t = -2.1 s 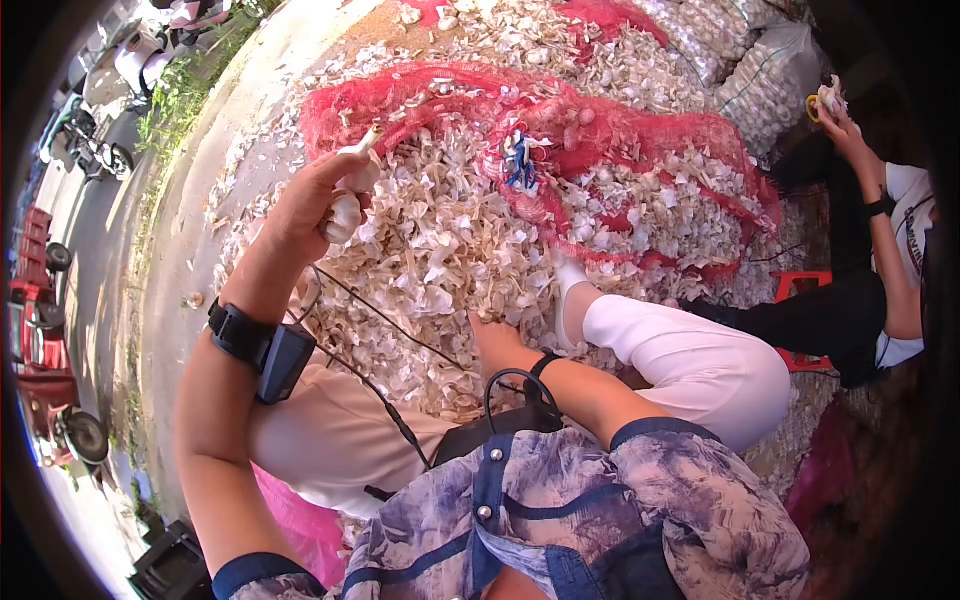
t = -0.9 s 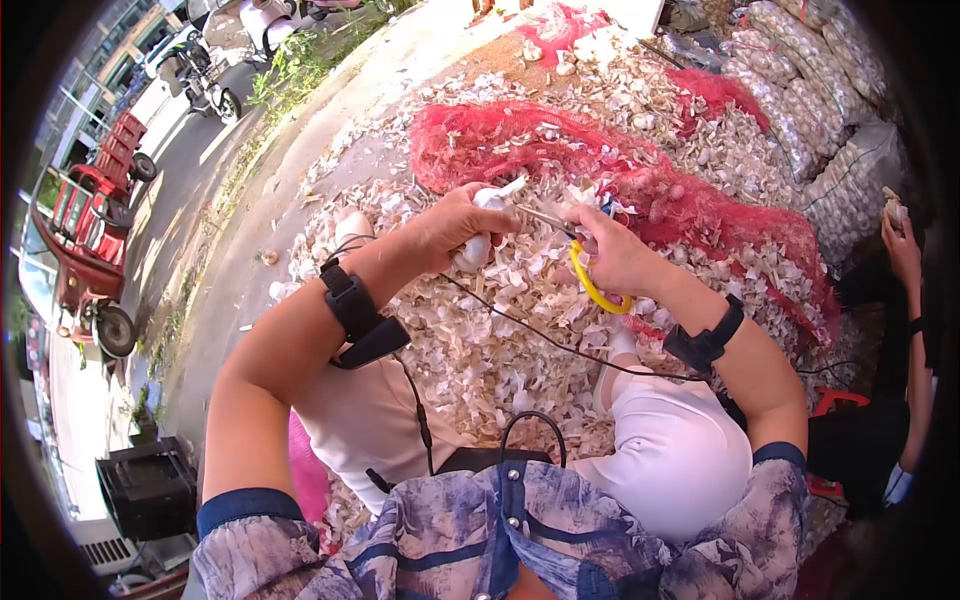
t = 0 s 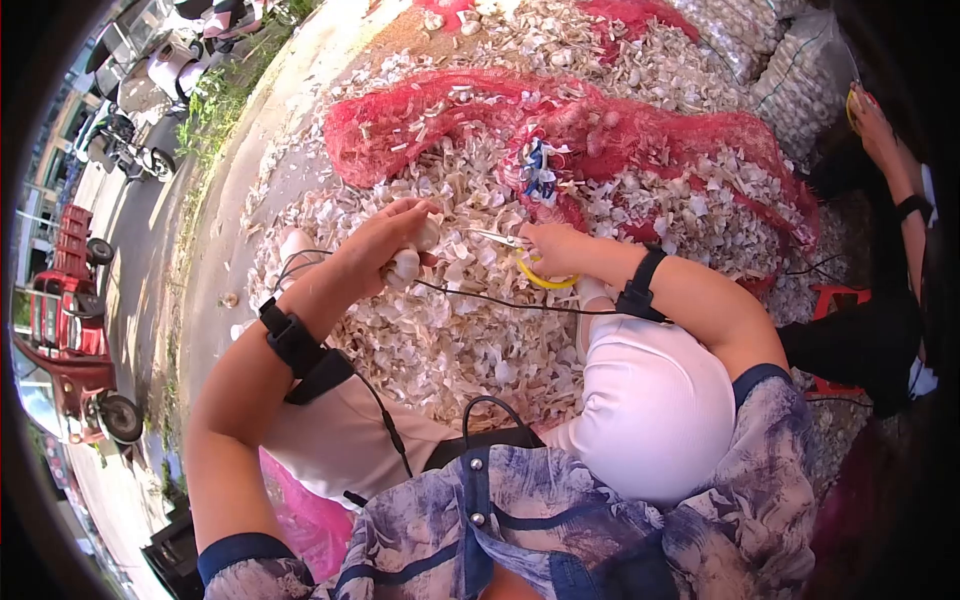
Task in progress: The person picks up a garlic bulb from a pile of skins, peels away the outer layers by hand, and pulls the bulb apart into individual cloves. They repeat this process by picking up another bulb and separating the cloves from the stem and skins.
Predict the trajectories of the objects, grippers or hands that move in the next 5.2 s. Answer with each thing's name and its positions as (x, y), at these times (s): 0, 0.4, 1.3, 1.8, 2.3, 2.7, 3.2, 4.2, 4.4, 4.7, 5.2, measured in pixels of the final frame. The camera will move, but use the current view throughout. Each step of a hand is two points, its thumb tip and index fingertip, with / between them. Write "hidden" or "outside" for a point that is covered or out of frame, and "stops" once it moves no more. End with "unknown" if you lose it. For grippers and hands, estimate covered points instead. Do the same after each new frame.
red and yellow handled scissors: (535, 259) (540, 287) stops
handful of white garlic bulbs: (413, 250) (424, 245) (429, 262) (436, 259) (569, 157) hidden hidden hidden hidden hidden hidden
small garlic bulb: hidden hidden hidden hidden hidden (581, 194) (451, 152) (448, 175) (468, 184) (473, 166) (518, 161)
left hand: (430, 204)/(438, 214) (444, 201)/(449, 205) (461, 219)/(461, 225) (469, 222)/(465, 228) (565, 104)/(582, 139) (579, 170)/(569, 166) (440, 157)/(456, 166) (452, 177)/(445, 179) (451, 175)/(442, 184) (432, 154)/(434, 199) (385, 143)/(389, 180)
right hand: (529, 268)/(524, 238) (554, 212)/(551, 204) (633, 207)/(624, 185) (635, 221)/(639, 203) (619, 217)/(621, 219) (570, 207)/(573, 198) (446, 189)/(453, 167) (453, 200)/(444, 155) (455, 199)/(455, 169) (487, 149)/(459, 160) (529, 129)/(514, 145)

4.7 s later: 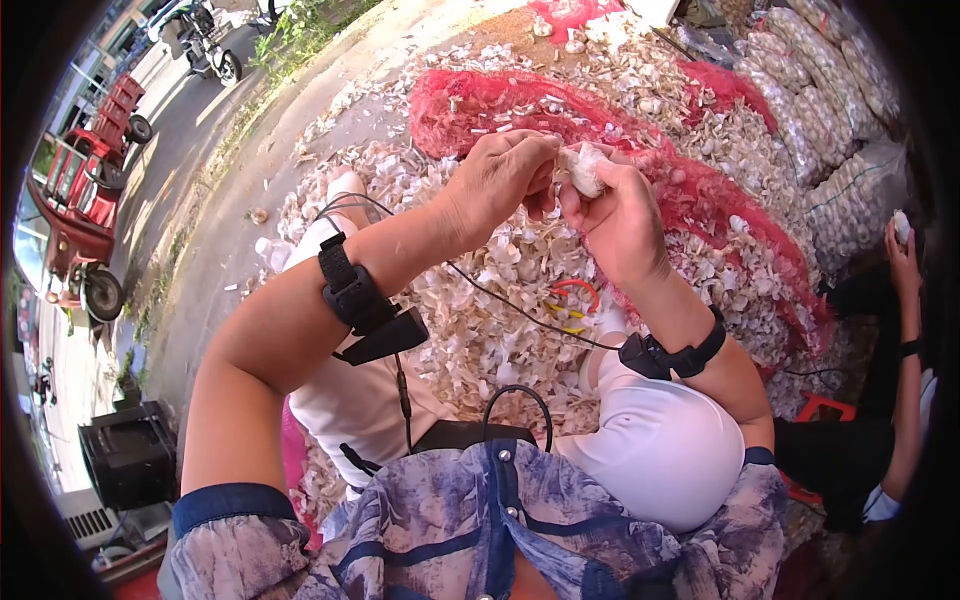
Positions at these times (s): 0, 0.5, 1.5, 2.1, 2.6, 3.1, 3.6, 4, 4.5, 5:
small garlic bulb: (586, 169) (615, 181) (576, 171) (576, 158) (561, 168) (564, 167) (567, 164) (555, 172) (552, 185) (557, 167)
left hand: (557, 144)/(542, 184) (517, 118)/(509, 150) (546, 161)/(535, 150) (558, 208)/(553, 191) (548, 178)/(557, 157) (545, 171)/(537, 150) (535, 161)/(521, 159) (554, 159)/(539, 167) (553, 164)/(550, 161) (555, 167)/(549, 162)
right hand: (604, 160)/(575, 159) (632, 158)/(617, 166) (591, 161)/(570, 156) (590, 161)/(577, 148) (576, 176)/(559, 153) (573, 178)/(567, 145) (574, 178)/(569, 146) (560, 189)/(552, 147) (563, 189)/(551, 160) (568, 177)/(561, 148)

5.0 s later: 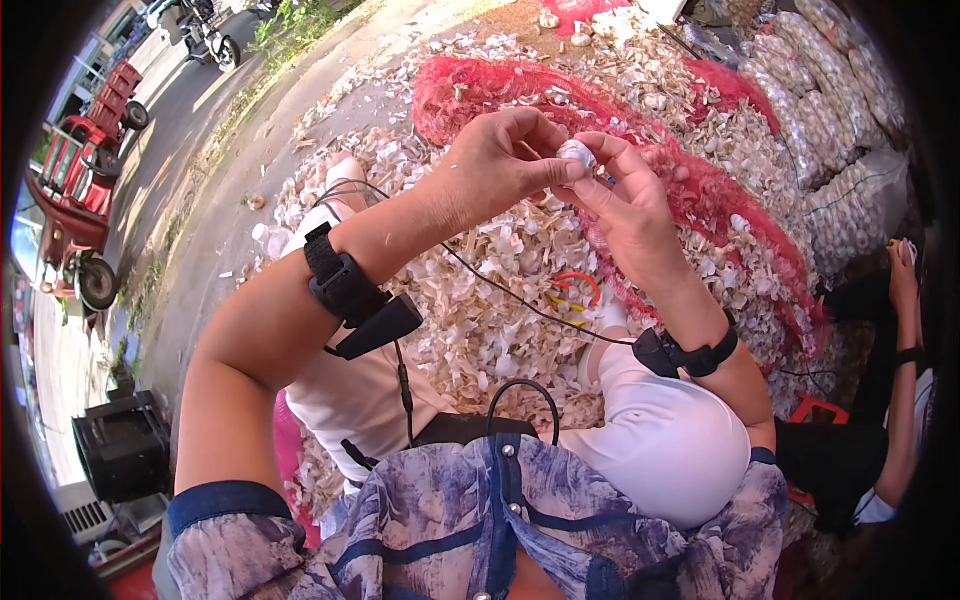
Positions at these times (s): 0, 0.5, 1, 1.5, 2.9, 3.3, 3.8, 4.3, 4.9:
small garlic bulb: (574, 159) (576, 170) (585, 160) (579, 173) (585, 175) (578, 189) (581, 184) (579, 182) (590, 179)
left hand: (573, 159)/(565, 154) (572, 171)/(578, 146) (564, 171)/(580, 147) (560, 181)/(568, 160) (556, 212)/(561, 197) (557, 194)/(568, 179) (560, 201)/(572, 182) (546, 202)/(546, 195) (570, 183)/(576, 165)
right hand: (586, 170)/(579, 140) (598, 168)/(575, 145) (611, 162)/(586, 137) (585, 184)/(568, 161) (570, 192)/(576, 162) (564, 208)/(572, 172) (571, 200)/(579, 168) (571, 205)/(576, 173) (579, 202)/(576, 169)

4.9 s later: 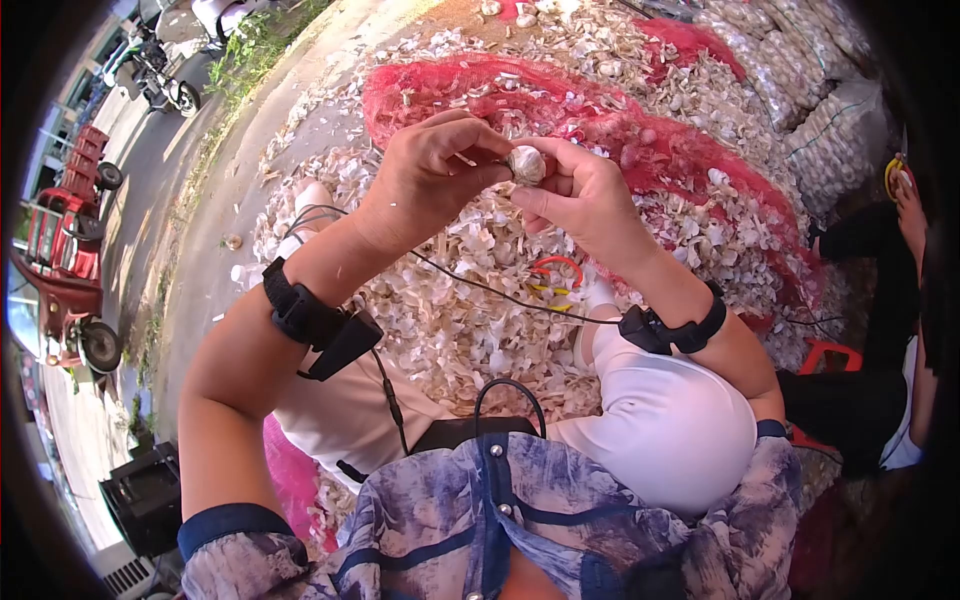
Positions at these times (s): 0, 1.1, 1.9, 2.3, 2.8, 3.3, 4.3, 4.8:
small garlic bulb: (526, 165) (526, 171) (548, 146) (542, 185) (707, 205) hidden hidden hidden
left hand: (504, 173)/(507, 154) (499, 192)/(502, 179) (491, 221)/(502, 204) (511, 204)/(521, 188) (502, 253)/(506, 239) (491, 255)/(486, 242) (462, 273)/(470, 254) (466, 250)/(470, 238)
right hand: (517, 192)/(513, 156) (516, 198)/(519, 163) (557, 152)/(545, 145) (556, 173)/(546, 174) (712, 193)/(701, 198) (686, 181)/(682, 182) (567, 237)/(574, 205) (666, 192)/(669, 186)

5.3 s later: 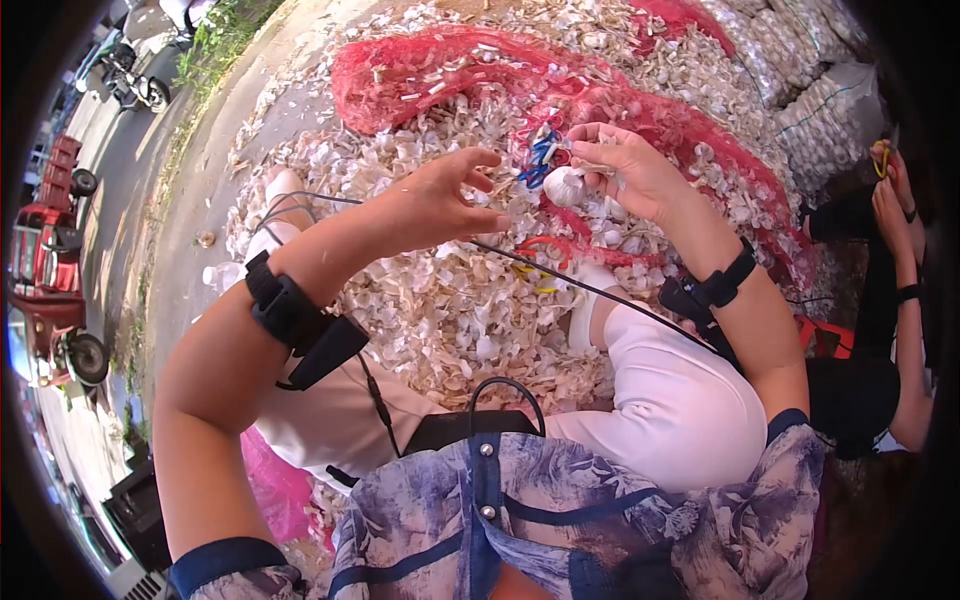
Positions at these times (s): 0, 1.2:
garlic bulb with long stem: (566, 186) (495, 146)
left hand: (507, 215)/(498, 172) (495, 123)/(500, 127)
right hand: (580, 143)/(575, 137) (510, 154)/(513, 139)

